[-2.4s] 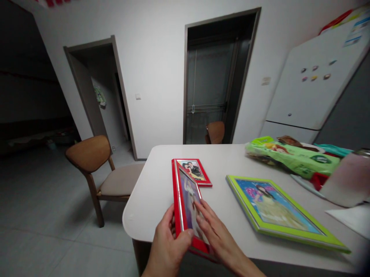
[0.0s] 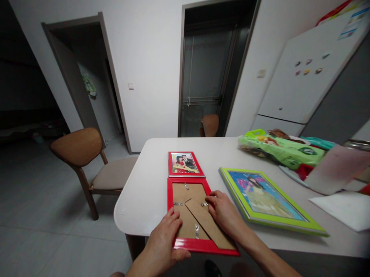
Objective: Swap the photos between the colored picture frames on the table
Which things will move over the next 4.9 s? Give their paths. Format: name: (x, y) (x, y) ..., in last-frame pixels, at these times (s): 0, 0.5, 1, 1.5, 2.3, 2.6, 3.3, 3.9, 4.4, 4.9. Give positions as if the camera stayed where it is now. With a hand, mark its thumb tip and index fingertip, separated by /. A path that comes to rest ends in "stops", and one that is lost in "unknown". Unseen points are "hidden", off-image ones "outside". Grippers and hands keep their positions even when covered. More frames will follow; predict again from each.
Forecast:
purple wedding photo with cream paper back: hidden hidden hidden hidden hidden hidden hidden (203, 193) (203, 193) (208, 209)
brown backing board with clips: (195, 211) (196, 211) (195, 211) (195, 211) (194, 211) (195, 210) (192, 209) (176, 201) (142, 204) (141, 204)
right hand: (209, 203)/(204, 201) (203, 197)/(199, 196) (187, 187)/(186, 187) (184, 194)/(181, 193) (180, 202)/(176, 203) (203, 233)/(193, 233) (202, 226)/(196, 209) (193, 220)/(187, 204) (215, 209)/(212, 196) (219, 200)/(218, 184)

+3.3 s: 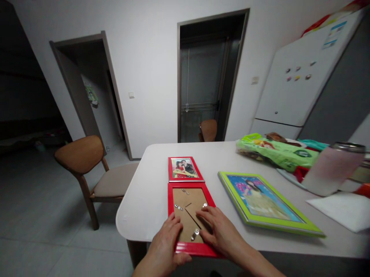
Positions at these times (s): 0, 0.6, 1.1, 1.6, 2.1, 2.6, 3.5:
red picture frame: (193, 215) (196, 214) (195, 216) (202, 213) (204, 212) (200, 214) (200, 221)
purple wedding photo with cream paper back: hidden (202, 197) (202, 197) (207, 213) (209, 205) (172, 201) (196, 195)
brown backing board with clips: (193, 215) (178, 207) (144, 210) stops
left hand: (191, 264)/(185, 227) (166, 207)/(163, 198) (137, 209)/(131, 201) unknown
right hand: (203, 230)/(196, 214) (193, 224)/(187, 208) (215, 213)/(212, 200) (218, 204)/(218, 189) (215, 203)/(214, 185) (215, 204)/(211, 192) (207, 191)/(201, 186)

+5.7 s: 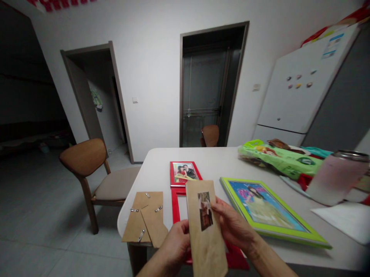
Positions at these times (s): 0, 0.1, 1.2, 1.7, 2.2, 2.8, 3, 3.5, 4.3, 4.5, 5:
red picture frame: (199, 223) (199, 223) (198, 220) (197, 218) (197, 218) (197, 218) (197, 218) (197, 218) (196, 215) stops
purple wedding photo with cream paper back: (205, 226) (205, 225) (198, 215) (196, 217) (188, 214) (188, 214) hidden hidden hidden hidden hidden
brown backing board with clips: (146, 217) (146, 217) (146, 217) (146, 217) (148, 218) (173, 215) (195, 218) stops
left hand: (205, 228)/(206, 231) (198, 224)/(198, 224) (199, 274)/(193, 236) (198, 274)/(194, 240) (133, 249)/(139, 222) (170, 247)/(166, 219) (197, 255)/(191, 224) (193, 249)/(191, 232) (201, 264)/(190, 231) (200, 267)/(189, 232) (196, 267)/(188, 231)
right hand: (208, 204)/(203, 198) (209, 202)/(202, 194) (202, 199)/(201, 200) (201, 204)/(206, 200) (163, 222)/(164, 211) (190, 235)/(181, 213) (215, 239)/(206, 220) (213, 238)/(206, 225) (211, 213)/(206, 213) (211, 217)/(206, 213) (202, 246)/(194, 244)

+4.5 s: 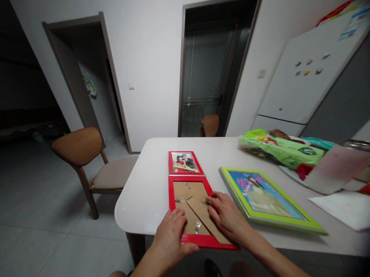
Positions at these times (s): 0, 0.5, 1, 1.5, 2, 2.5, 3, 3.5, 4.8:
red picture frame: (197, 208) (195, 206) (194, 207) (192, 207) (193, 206) (193, 208) (193, 200) (240, 182) (266, 194)
purple wedding photo with cream paper back: hidden hidden hidden hidden hidden hidden hidden (241, 181) (266, 193)
brown backing board with clips: (197, 208) (195, 206) (194, 207) (192, 207) (192, 207) (193, 208) (194, 199) hidden hidden
left hand: (198, 255)/(188, 221) (194, 254)/(187, 221) (193, 253)/(186, 228) (193, 254)/(186, 233) (194, 255)/(186, 232) (194, 257)/(186, 218) (199, 238)/(201, 218) (235, 196)/(214, 178) (193, 193)/(188, 179)
right hand: (210, 207)/(205, 202) (201, 236)/(193, 233) (192, 214)/(184, 210) (177, 197)/(177, 201) (181, 191)/(180, 192) (185, 180)/(188, 182) (225, 189)/(219, 185) (261, 189)/(252, 181) unknown

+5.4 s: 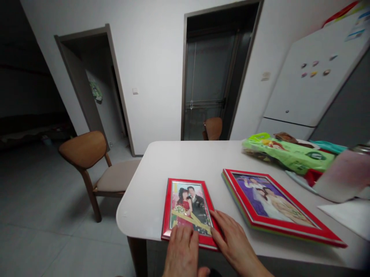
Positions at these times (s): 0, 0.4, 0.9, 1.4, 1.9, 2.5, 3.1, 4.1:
red picture frame: (190, 209) (188, 210) (179, 199) (190, 208) stops
brown backing board with clips: hidden hidden (177, 199) (188, 207) (188, 209) stops
left hand: (205, 271)/(200, 232) (197, 249)/(203, 230) (172, 216)/(157, 196) (174, 239)/(166, 214) (176, 243)/(171, 215) (184, 249)/(179, 231) (183, 249)/(179, 232) (181, 252)/(179, 231)
right hand: (212, 226)/(208, 211) (216, 220)/(211, 207) (182, 233)/(180, 205) (194, 248)/(185, 225) (194, 231)/(185, 226) (196, 209)/(192, 205) (203, 202)/(199, 205) (177, 195)/(178, 198)

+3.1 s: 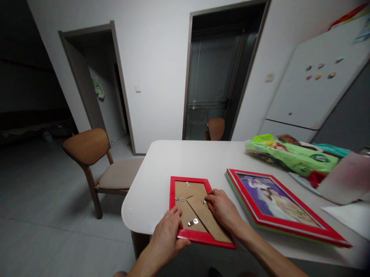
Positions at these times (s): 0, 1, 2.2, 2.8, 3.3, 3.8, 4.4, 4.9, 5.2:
photo of couple in red dress and suit: hidden hidden hidden (194, 205) (194, 205) (197, 206) (182, 185) (167, 203) (168, 203)
brown backing board with clips: (195, 206) (194, 207) (195, 205) (153, 199) (149, 206) (144, 204) stops
left hand: (189, 245)/(185, 229) (188, 248)/(185, 228) (188, 236)/(183, 211) (143, 200)/(138, 192) (135, 207)/(133, 195) (189, 221)/(186, 204) (183, 207)/(187, 189) (156, 213)/(152, 199) (154, 211)/(153, 201)
right hand: (208, 200)/(204, 203) (182, 193)/(183, 196) (201, 209)/(196, 199) (194, 202)/(191, 194) (211, 206)/(210, 197) (217, 203)/(216, 188) (211, 197)/(213, 184) (216, 202)/(214, 193) (199, 202)/(195, 193)

